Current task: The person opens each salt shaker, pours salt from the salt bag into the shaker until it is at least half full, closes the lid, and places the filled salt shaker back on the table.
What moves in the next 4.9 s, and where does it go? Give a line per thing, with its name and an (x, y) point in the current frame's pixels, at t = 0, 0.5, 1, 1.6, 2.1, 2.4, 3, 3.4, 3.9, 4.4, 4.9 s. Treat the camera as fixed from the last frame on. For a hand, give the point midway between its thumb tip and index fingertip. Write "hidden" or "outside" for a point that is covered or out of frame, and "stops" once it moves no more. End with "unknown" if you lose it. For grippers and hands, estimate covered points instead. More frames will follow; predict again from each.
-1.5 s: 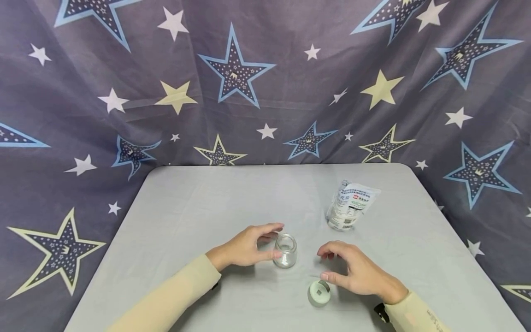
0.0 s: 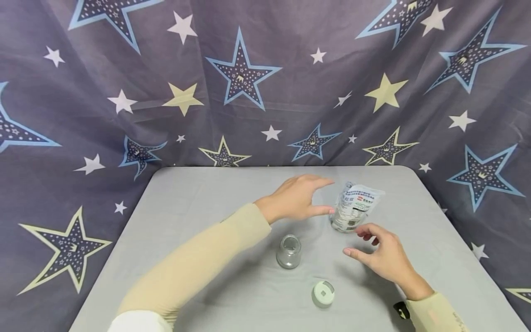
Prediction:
white printed salt bag: (354, 207) (354, 207) (354, 207) (356, 207) (357, 206) (355, 206) (349, 207) (347, 209) (338, 218) (335, 225) (332, 229)
left hand: (327, 195) (342, 190) (357, 187) (372, 195) (367, 194) (367, 193) (359, 187) (351, 190) (327, 195) (317, 200) (307, 215)
right hand: (342, 241) (355, 227) (356, 219) (348, 218) (345, 219) (344, 218) (336, 218) (334, 221) (333, 232) (333, 239) (333, 244)

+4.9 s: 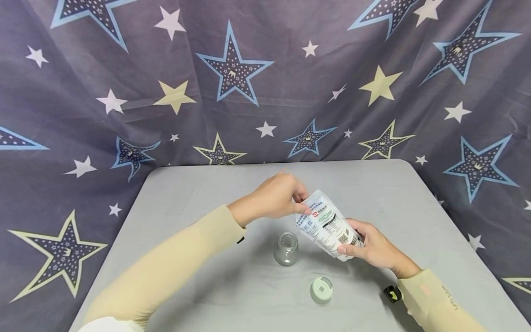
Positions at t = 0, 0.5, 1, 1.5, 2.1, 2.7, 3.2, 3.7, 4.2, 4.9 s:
left hand: (301, 211) (294, 221) (288, 224) (284, 224) (283, 227) (281, 228) stops

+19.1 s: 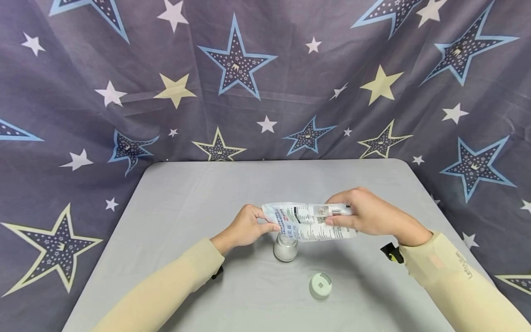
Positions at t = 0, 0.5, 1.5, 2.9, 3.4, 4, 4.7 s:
right hand: (317, 219) (317, 219) (317, 217) (317, 218) (316, 217) (320, 218) (326, 225)

